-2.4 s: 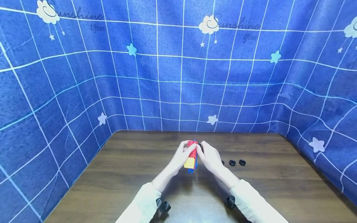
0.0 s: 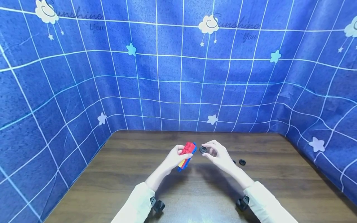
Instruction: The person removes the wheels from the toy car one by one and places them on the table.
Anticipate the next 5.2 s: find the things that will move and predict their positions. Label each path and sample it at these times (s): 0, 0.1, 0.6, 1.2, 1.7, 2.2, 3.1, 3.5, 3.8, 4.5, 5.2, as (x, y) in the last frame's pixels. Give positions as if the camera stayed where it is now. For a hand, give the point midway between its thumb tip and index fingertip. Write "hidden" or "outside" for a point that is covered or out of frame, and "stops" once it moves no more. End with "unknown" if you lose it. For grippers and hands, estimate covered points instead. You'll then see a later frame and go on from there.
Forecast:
red, yellow and blue toy car: (187, 155) (187, 155) (189, 156) (189, 157) (190, 157) (191, 157) (191, 156) (192, 161) (191, 163) (190, 167) hidden
black toy wheel: (202, 150) (204, 151) (212, 154) (221, 155) (229, 155) (237, 155) (247, 156) (250, 158) (251, 161) (252, 162) hidden
left hand: (185, 152) (185, 152) (188, 152) (188, 156) (188, 156) (188, 155) (187, 156) (188, 160) (187, 162) (186, 166) unknown
right hand: (199, 150) (200, 151) (208, 155) (217, 156) (225, 156) (233, 156) (243, 156) (245, 158) (247, 161) (247, 162) unknown

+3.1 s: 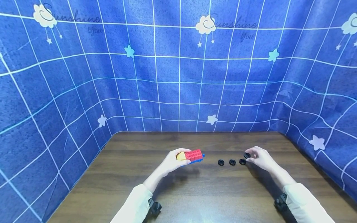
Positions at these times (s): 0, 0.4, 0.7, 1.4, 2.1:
red, yellow and blue toy car: (190, 157) (192, 161) (191, 164) (190, 167) hidden
black toy wheel: (247, 155) (250, 157) (251, 160) (252, 161) hidden
left hand: (187, 156) (187, 160) (187, 162) (186, 166) unknown
right hand: (243, 155) (245, 158) (247, 160) (247, 162) unknown

